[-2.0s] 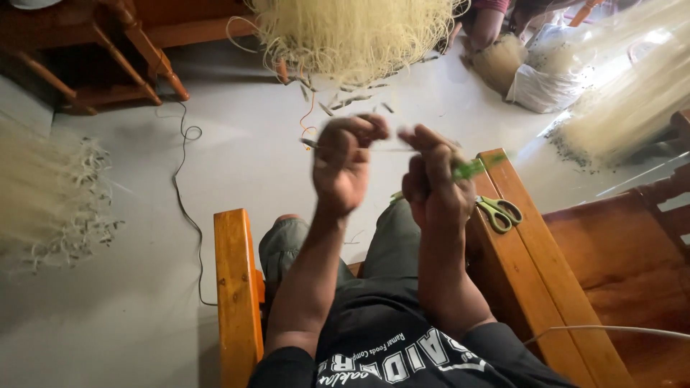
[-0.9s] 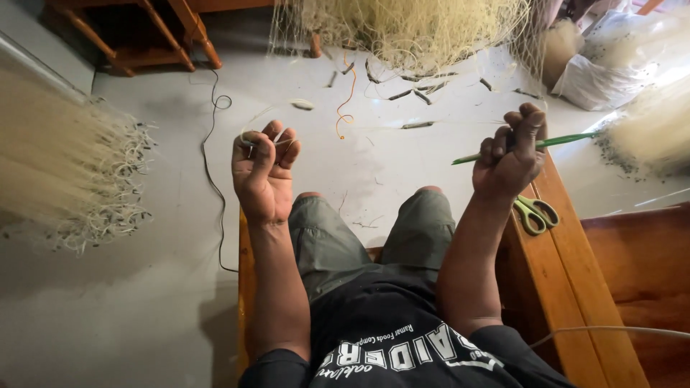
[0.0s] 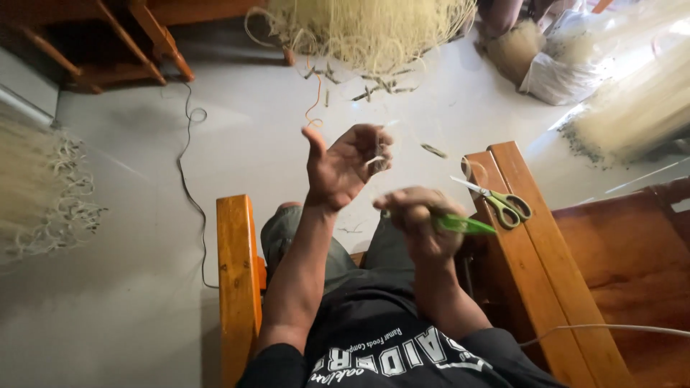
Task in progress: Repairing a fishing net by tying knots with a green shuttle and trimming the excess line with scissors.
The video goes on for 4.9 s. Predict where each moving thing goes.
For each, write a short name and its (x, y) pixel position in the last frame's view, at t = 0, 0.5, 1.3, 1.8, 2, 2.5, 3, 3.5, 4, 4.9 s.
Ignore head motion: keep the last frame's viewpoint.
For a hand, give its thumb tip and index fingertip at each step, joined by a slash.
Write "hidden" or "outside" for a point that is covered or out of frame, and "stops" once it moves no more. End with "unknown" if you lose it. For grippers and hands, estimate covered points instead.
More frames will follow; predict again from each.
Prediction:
green netting shuttle: (446, 222) (566, 224) (533, 165) (420, 162) (448, 176) (534, 179) (512, 162) (396, 164) (408, 163) (451, 176)
pale fishing net with weighted line: (367, 32) (378, 22) (370, 29) (377, 28) (377, 21) (377, 8) (367, 16) (376, 25) (380, 27) (374, 32)
left hand: (309, 129)/(375, 132) (272, 71)/(276, 64) (223, 130)/(213, 127) (367, 178)/(350, 181) (407, 189)/(395, 184) (245, 99)/(242, 88) (194, 145)/(194, 140) (270, 162)/(277, 155) (259, 137)/(252, 133) (282, 145)/(271, 143)
right hand: (414, 207)/(389, 199) (572, 201)/(545, 204) (553, 131)/(533, 140) (428, 154)/(392, 157) (418, 166)/(395, 147) (546, 150)/(522, 138) (517, 130)/(495, 126) (388, 146)/(361, 156) (384, 137)/(379, 131) (431, 155)/(441, 149)

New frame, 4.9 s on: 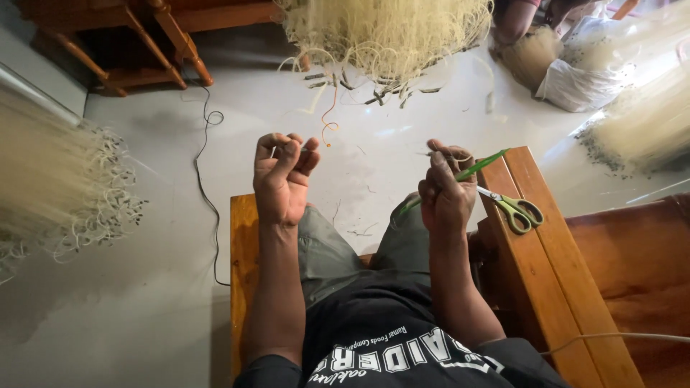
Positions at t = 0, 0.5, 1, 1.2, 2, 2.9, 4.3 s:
green netting shuttle: (457, 178) (449, 182) (438, 178) (457, 192) (466, 187) (481, 144) (425, 133)
pale fishing net with weighted line: (383, 38) (377, 36) (383, 35) (382, 33) (384, 23) outside outside
left hand: (293, 144)/(283, 142) (270, 152)/(262, 144) (408, 184)/(400, 173) (420, 172)/(412, 160) (378, 102)/(409, 98) (323, 100)/(321, 101) (391, 133)/(385, 124)
right hand: (437, 156)/(447, 151) (423, 169)/(439, 143) (419, 169)/(399, 149) (433, 175)/(430, 129) (452, 162)/(432, 138) (466, 127)/(456, 123) (402, 120)/(394, 112)

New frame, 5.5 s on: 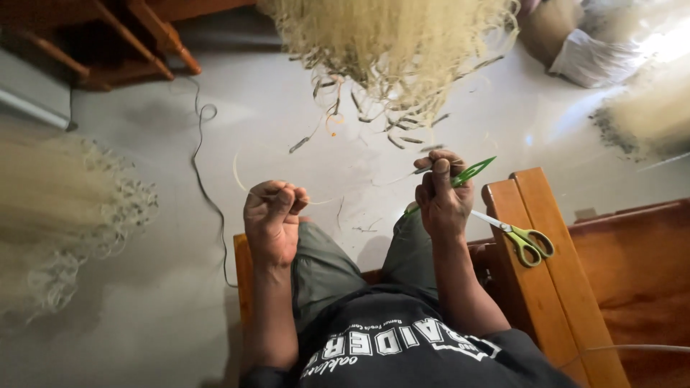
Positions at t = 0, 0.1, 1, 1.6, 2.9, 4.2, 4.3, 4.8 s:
green netting shuttle: (454, 183) (452, 182) (448, 220) (496, 246) (385, 193) (427, 205) (427, 209) (442, 228)
pale fishing net with weighted line: (394, 54) (394, 59) (377, 74) (384, 52) (376, 68) (376, 63) (372, 60) (375, 54)
left hand: (287, 193)/(280, 187) (291, 195)/(283, 191) (426, 225)/(417, 218) (289, 148)/(309, 99) (8, 247)/outside (182, 133)/(197, 127) (223, 140)/(246, 132) (360, 150)/(387, 169)
right hand: (444, 163)/(437, 156) (442, 161)/(435, 154) (431, 219)/(405, 209) (497, 234)/(482, 226) (368, 178)/(367, 177) (407, 194)/(409, 186) (405, 197)/(406, 189) (415, 213)/(416, 205)

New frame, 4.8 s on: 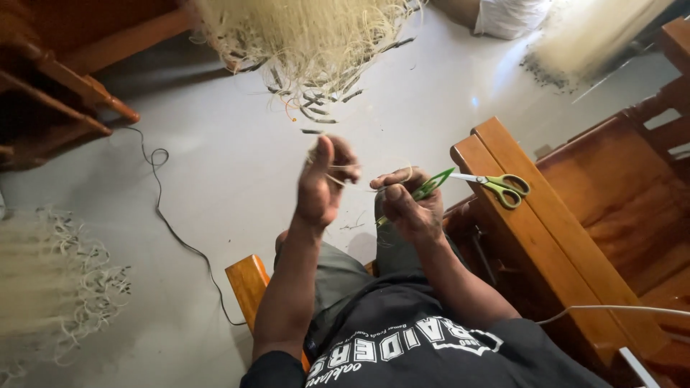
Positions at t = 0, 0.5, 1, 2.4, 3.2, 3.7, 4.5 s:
green netting shuttle: (419, 194) (422, 201) (443, 195) (512, 182) (417, 207) (312, 234) (254, 247)
green-handled scissors: (493, 184) (493, 184) (493, 184) (490, 184) (339, 197) (337, 212) (237, 250)
pale fishing net with weighted line: (307, 45) (311, 52) (295, 57) (262, 145) (299, 144) (299, 149) (279, 168)
left hand: (321, 142)/(352, 153) (327, 161)/(376, 201) (276, 190)/(291, 169) (191, 265)/(169, 238) (175, 316)/(173, 304) (166, 342)/(160, 338) (154, 342)/(158, 346)
right hand: (390, 188)/(390, 180) (397, 194)/(396, 182) (423, 182)/(423, 173) (504, 200)/(512, 186) (319, 226)/(312, 200) (274, 222)/(294, 202) (225, 271)/(219, 268)

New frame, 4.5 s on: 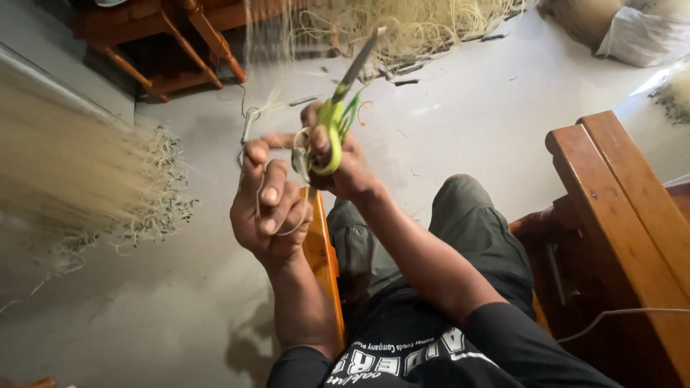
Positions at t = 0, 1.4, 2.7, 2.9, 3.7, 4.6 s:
green netting shuttle: (346, 121) (483, 137) (471, 139) (475, 148) (507, 163) (457, 203)
green-handled scissors: (339, 101) (494, 115) (485, 117) (492, 126) (505, 141) (439, 197)
pale fishing net with weighted line: (399, 28) (416, 21) (428, 20) (425, 22) (429, 27) (429, 35)
left hand: (248, 165)/(254, 157) (294, 127)/(300, 109) (407, 143)/(404, 140) (392, 135)/(390, 142) (377, 134)/(371, 137) (365, 128)/(364, 132)
right hand: (317, 132)/(310, 134) (423, 144)/(454, 124) (423, 123)/(445, 118) (421, 133)/(453, 128) (440, 176)/(461, 146) (434, 235)/(403, 197)

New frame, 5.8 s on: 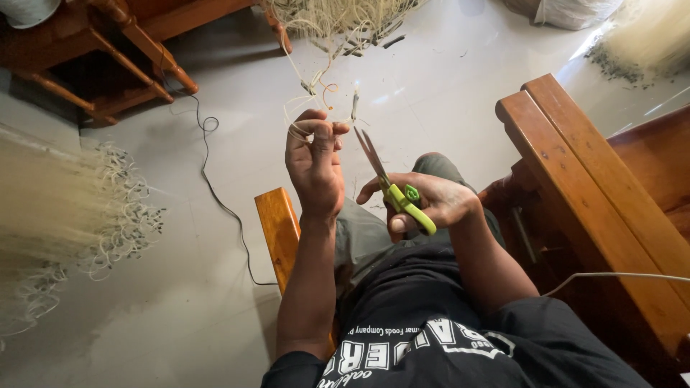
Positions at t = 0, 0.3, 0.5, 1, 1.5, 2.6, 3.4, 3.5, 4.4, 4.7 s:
green netting shuttle: (411, 194) (403, 198) (395, 195) (396, 193) (393, 194) (398, 160) (428, 125) (433, 129) (461, 102) (443, 89)
green-handled scissors: (390, 190) (381, 194) (372, 193) (374, 190) (373, 190) (389, 149) (433, 96) (446, 102) (476, 77) (454, 69)
pale fishing net with weighted line: (343, 22) (343, 22) (344, 25) (349, 29) (351, 31) (354, 20) (360, 23) (361, 25) (358, 17) (357, 4)
left hand: (325, 127)/(324, 134) (321, 128)/(322, 133) (321, 129)/(322, 136) (326, 131)/(324, 138) (329, 132)/(327, 141) (343, 142)/(345, 146) (338, 144)/(346, 143) (333, 139)/(339, 134) (291, 109)/(299, 101) (299, 121)/(291, 122)
right hand: (394, 227)/(362, 204) (389, 228)/(352, 211) (381, 226)/(345, 211) (382, 224)/(349, 212) (376, 226)/(349, 212) (379, 162)/(383, 113) (385, 118)/(392, 89) (388, 120)/(404, 93) (421, 85)/(439, 66) (397, 93)/(422, 60)

